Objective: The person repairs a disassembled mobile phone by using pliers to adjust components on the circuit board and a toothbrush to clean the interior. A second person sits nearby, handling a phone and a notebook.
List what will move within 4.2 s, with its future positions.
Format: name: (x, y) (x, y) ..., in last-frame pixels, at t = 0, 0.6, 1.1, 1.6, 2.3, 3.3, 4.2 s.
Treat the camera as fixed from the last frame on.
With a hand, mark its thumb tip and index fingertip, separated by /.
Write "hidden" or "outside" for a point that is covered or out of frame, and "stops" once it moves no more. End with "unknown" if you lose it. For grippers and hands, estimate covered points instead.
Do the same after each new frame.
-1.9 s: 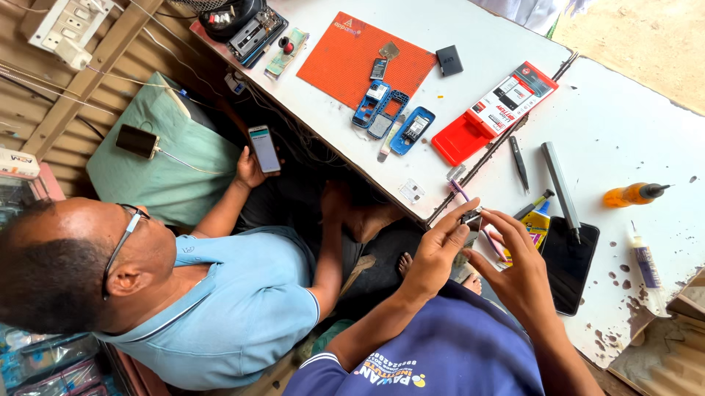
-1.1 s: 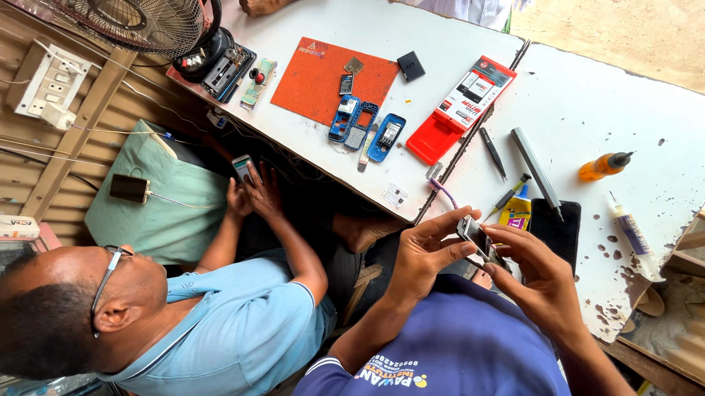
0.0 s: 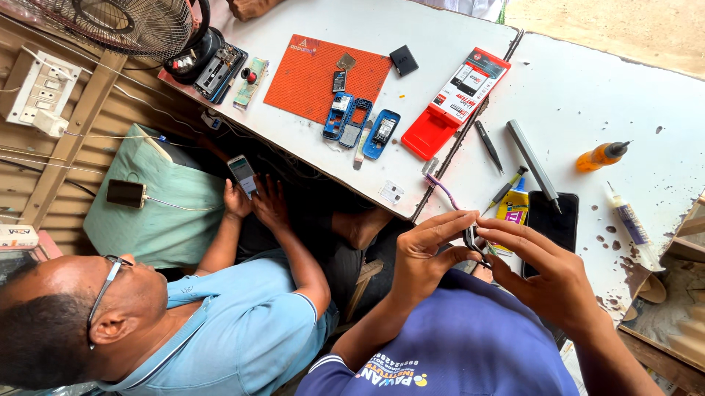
phone circuit board: (476, 244) (473, 261) (473, 284) (456, 260) (400, 272) (386, 366) outside
left hand: (472, 253)/(471, 218) (468, 257)/(472, 230) (464, 279)/(466, 250) (448, 235)/(460, 219) (387, 250)/(403, 234) (370, 347)/(378, 328) outside
right hand: (489, 264)/(482, 229) (484, 276)/(474, 240) (485, 286)/(480, 261) (475, 265)/(472, 233) (417, 262)/(411, 251) (381, 346)/(362, 348) (357, 395)/(349, 387)

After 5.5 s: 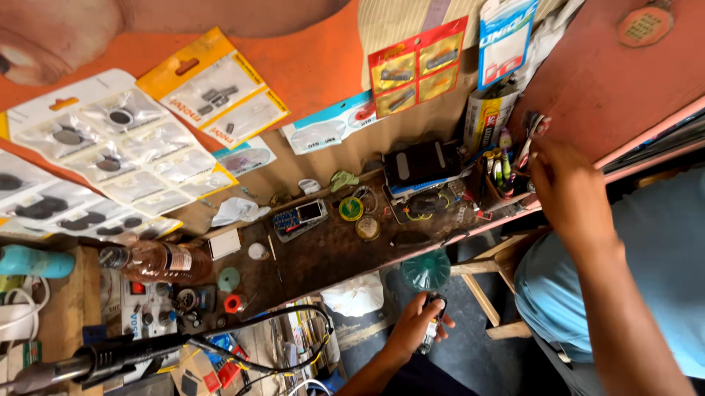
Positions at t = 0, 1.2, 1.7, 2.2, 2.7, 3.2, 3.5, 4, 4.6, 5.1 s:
phone circuit board: (431, 323) (467, 216) (617, 298) outside outside outside outside outside (691, 395) (704, 385)
blue-handled cutting pliers: hidden (476, 300) (536, 340) outside outside outside outside outside outside outside
left hand: (440, 300)/(444, 303) (477, 180)/(493, 201) (646, 260)/(649, 292) outside outside outside outside outside outside (698, 395)/outside
right hand: (536, 160)/(537, 142) (494, 299)/(486, 288) (553, 355)/(528, 316) outside outside outside outside outside (605, 392)/outside outside

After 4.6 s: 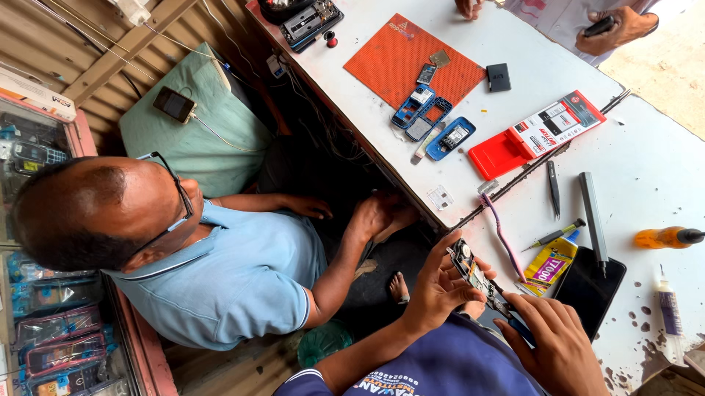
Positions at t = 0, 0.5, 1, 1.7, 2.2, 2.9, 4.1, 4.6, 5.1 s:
phone circuit board: (477, 276) (467, 263) (470, 265) (470, 265) (471, 264) (466, 259) stops
blue-handled cutting pliers: (513, 320) (518, 316) (509, 312) (509, 314) (503, 305) (509, 316) (491, 291) (489, 295) (500, 306)
left hand: (478, 293)/(457, 231) (471, 283)/(452, 217) (475, 283)/(462, 221) (476, 284)/(466, 230) (480, 281)/(464, 238) (471, 275)/(460, 237) (467, 270)/(456, 233) (463, 272)/(452, 234) (462, 273)/(451, 240)
right hand: (499, 324)/(508, 291) (503, 322)/(514, 286) (497, 323)/(506, 286) (498, 326)/(505, 290) (498, 319)/(504, 293) (498, 323)/(501, 295) (491, 304)/(493, 287) (493, 308)/(490, 294) (495, 316)/(496, 297)

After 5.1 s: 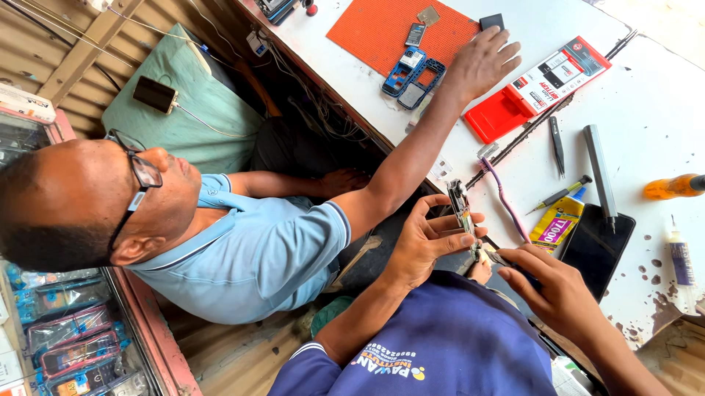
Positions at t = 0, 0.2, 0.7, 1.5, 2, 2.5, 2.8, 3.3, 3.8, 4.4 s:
phone circuit board: (465, 221) (465, 220) (466, 220) (472, 227) (468, 220) (470, 218) (467, 221) (478, 232) (475, 219) (476, 218)
blue-handled cutting pliers: (508, 264) (509, 266) (506, 267) (496, 263) (508, 267) (501, 262) (494, 264) (500, 280) (517, 267) (517, 264)
left hand: (466, 236)/(452, 204) (468, 237)/(449, 201) (470, 237)/(450, 202) (469, 243)/(457, 213) (471, 237)/(452, 205) (473, 236)/(452, 208) (470, 238)/(453, 211) (474, 245)/(467, 220) (476, 237)/(469, 198) (482, 238)/(478, 203)
right hand: (504, 274)/(503, 256) (495, 275)/(502, 247) (492, 273)/(498, 249) (499, 269)/(495, 261) (493, 275)/(502, 249) (498, 270)/(499, 255) (500, 270)/(493, 262) (504, 267)/(492, 291) (501, 274)/(511, 246) (504, 271)/(511, 247)

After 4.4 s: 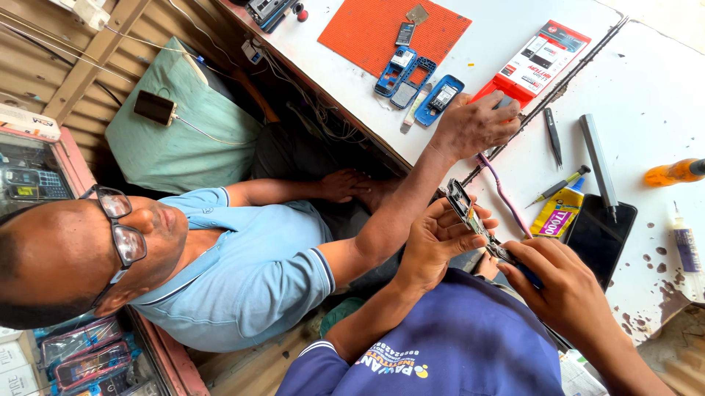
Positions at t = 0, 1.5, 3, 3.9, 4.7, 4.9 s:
phone circuit board: (473, 219) (468, 217) (477, 214) (469, 213) (458, 204) (457, 206)
blue-handled cutting pliers: (515, 263) (512, 254) (517, 249) (509, 253) (507, 236) (503, 238)
left hand: (479, 238)/(474, 203) (470, 235)/(473, 205) (475, 233)/(474, 203) (467, 228)/(473, 198) (463, 221)/(453, 186) (462, 221)/(453, 188)
right hand: (502, 271)/(509, 247) (502, 265)/(501, 240) (515, 256)/(515, 230) (504, 253)/(506, 239) (496, 246)/(507, 217) (496, 251)/(504, 223)

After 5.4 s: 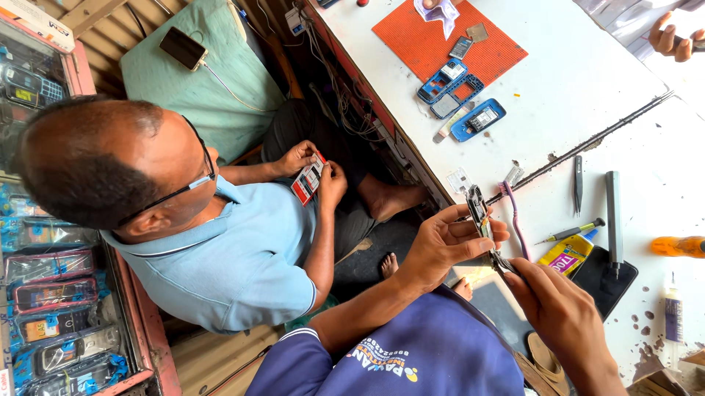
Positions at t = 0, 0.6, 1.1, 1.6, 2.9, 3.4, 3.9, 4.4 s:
blue-handled cutting pliers: (511, 270) (525, 276) (525, 272) (520, 268) (506, 277) (509, 281) (524, 284) (515, 281)
left hand: (484, 244)/(489, 215) (486, 248)/(488, 218) (484, 246)/(486, 212) (481, 248)/(483, 209) (476, 261)/(484, 221) (482, 261)/(494, 226) stops
right hand: (510, 278)/(517, 263) (513, 282)/(530, 263) (515, 282)/(536, 262) (524, 287)/(538, 260) (503, 289)/(506, 276) (510, 288)/(506, 282) (513, 295)/(533, 264) (509, 297)/(522, 275)

